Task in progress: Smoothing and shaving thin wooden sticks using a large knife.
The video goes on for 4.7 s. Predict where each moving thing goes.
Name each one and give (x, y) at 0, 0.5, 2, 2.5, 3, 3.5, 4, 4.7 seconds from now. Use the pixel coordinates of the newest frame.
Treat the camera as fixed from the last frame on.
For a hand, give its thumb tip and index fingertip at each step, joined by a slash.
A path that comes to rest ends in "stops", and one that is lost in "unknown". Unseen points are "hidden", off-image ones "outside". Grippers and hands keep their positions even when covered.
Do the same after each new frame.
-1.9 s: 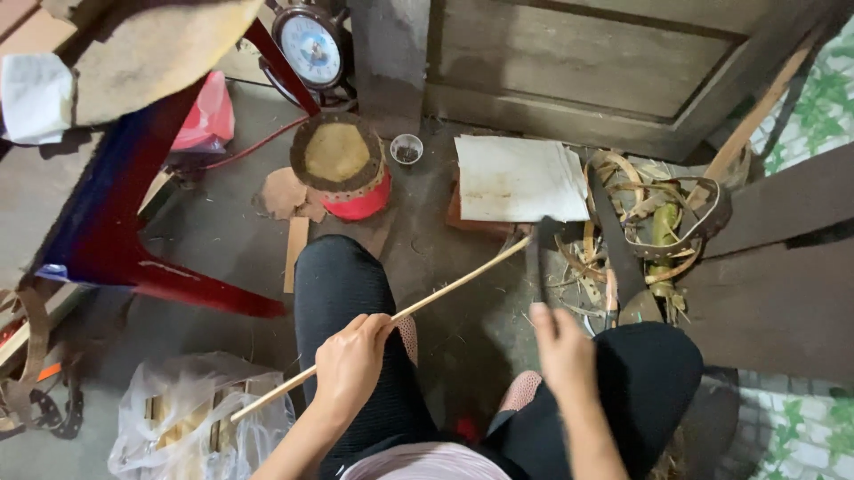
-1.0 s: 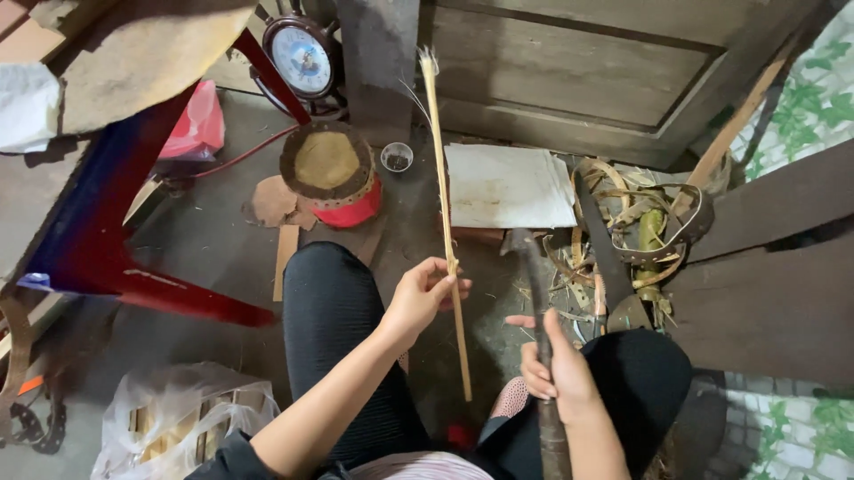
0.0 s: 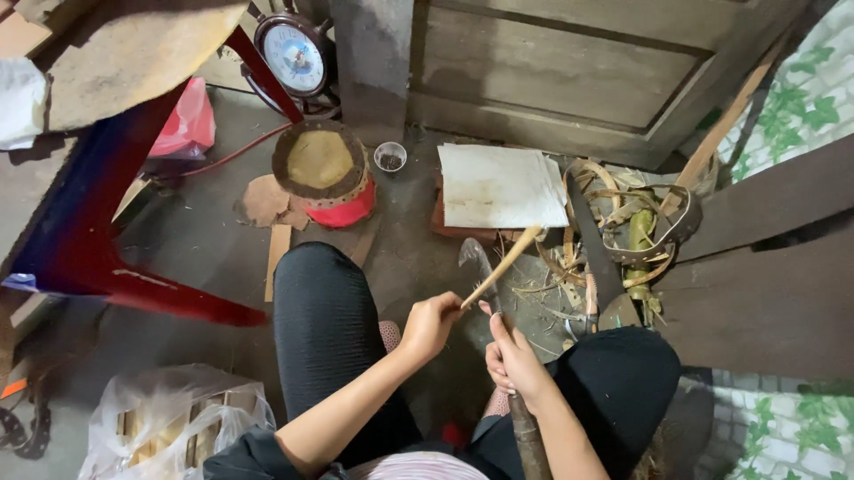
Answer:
thin wooden stick: (468, 303) (474, 331) (509, 358) (497, 321) (442, 275) (437, 269) (432, 264) (424, 264)
large curved knife: (504, 347) (500, 350) (512, 367) (501, 359) (502, 357) (471, 335) (459, 328) (458, 320)
left hand: (460, 312)/(461, 314) (461, 346)/(464, 345) (491, 363)/(489, 363) (487, 332)/(485, 331) (444, 286)/(433, 299) (437, 269)/(435, 273) (434, 265)/(430, 268) (425, 265)/(423, 267)
right hand: (494, 317)/(478, 304) (485, 325)/(461, 327) (507, 377)/(509, 375) (485, 352)/(487, 358) (496, 350)/(492, 361) (472, 342)/(472, 320) (458, 334)/(456, 313) (465, 328)/(463, 306)

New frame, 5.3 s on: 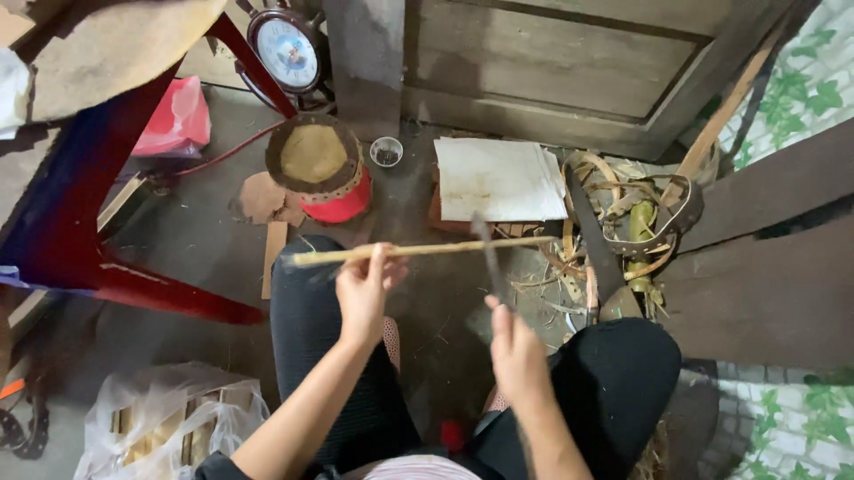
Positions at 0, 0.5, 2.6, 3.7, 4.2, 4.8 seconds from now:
thin wooden stick: (424, 249) (470, 270) (459, 302) (412, 313) (379, 320) (387, 315)
large curved knife: (500, 296) (454, 338) (513, 353) (457, 367) (528, 312) (449, 368)
left hand: (381, 246)/(393, 249) (392, 280)/(405, 281) (424, 430)/(425, 388) (404, 326)/(405, 339) (383, 328)/(387, 323) (391, 319)/(386, 333)
right hand: (503, 311)/(488, 300) (435, 345)/(458, 314) (501, 319)/(501, 297) (438, 372)/(466, 361) (515, 305)/(535, 309) (437, 374)/(457, 351)

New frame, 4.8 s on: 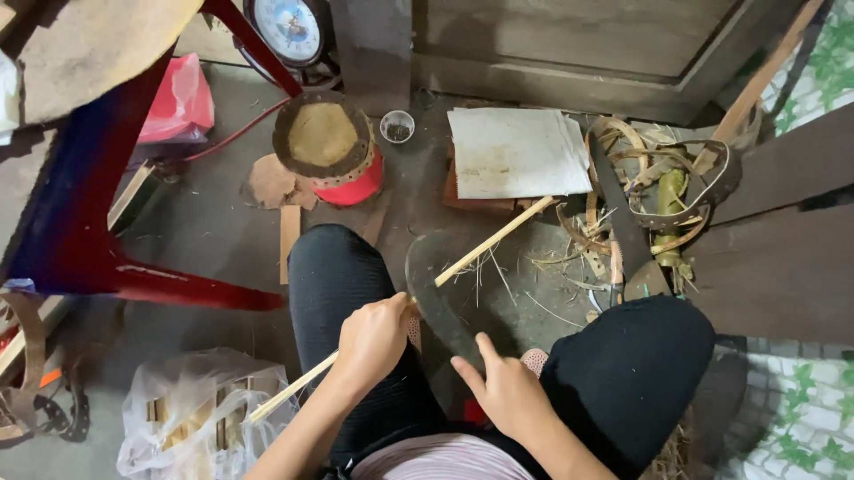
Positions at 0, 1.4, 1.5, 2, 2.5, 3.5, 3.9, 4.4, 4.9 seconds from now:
large curved knife: (470, 355) (548, 319) (510, 340) (568, 305) (578, 307) (580, 327) (551, 323) (519, 334) (493, 345)
left hand: (409, 307)/(404, 321) (409, 302)/(406, 305) (414, 304)/(413, 301) (402, 306)/(406, 298) (402, 308)/(408, 302) (398, 299)/(400, 297) (408, 300)/(406, 302) (407, 308)/(406, 316) (422, 301)/(417, 310)
right hand: (458, 362)/(477, 336) (537, 322)/(545, 330) (494, 347)/(516, 330) (556, 301)/(559, 315) (566, 302)/(567, 311) (564, 326)/(593, 319) (538, 326)/(554, 341) (507, 338)/(529, 327) (482, 359)/(497, 358)

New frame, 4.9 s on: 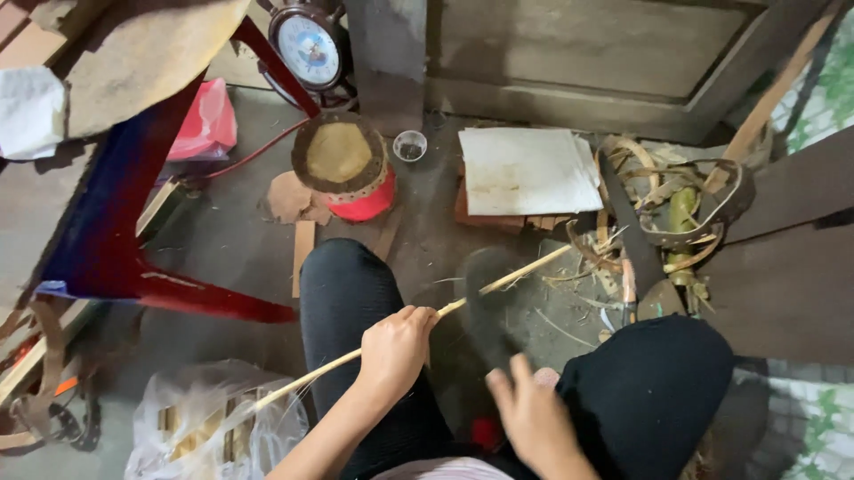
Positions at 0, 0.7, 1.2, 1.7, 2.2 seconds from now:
thin wooden stick: (416, 325) (429, 305) (427, 278) (468, 247) (468, 247)
large curved knife: (504, 363) (543, 334) (538, 337) (505, 356) (520, 376)
left hand: (433, 315)/(428, 324) (448, 300)/(444, 306) (464, 285)/(461, 293) (396, 264)/(375, 216) (299, 257)/(315, 230)
right hand: (493, 375)/(509, 376) (536, 335)/(546, 342) (522, 326)/(542, 326) (482, 333)/(506, 337) (509, 318)/(529, 311)

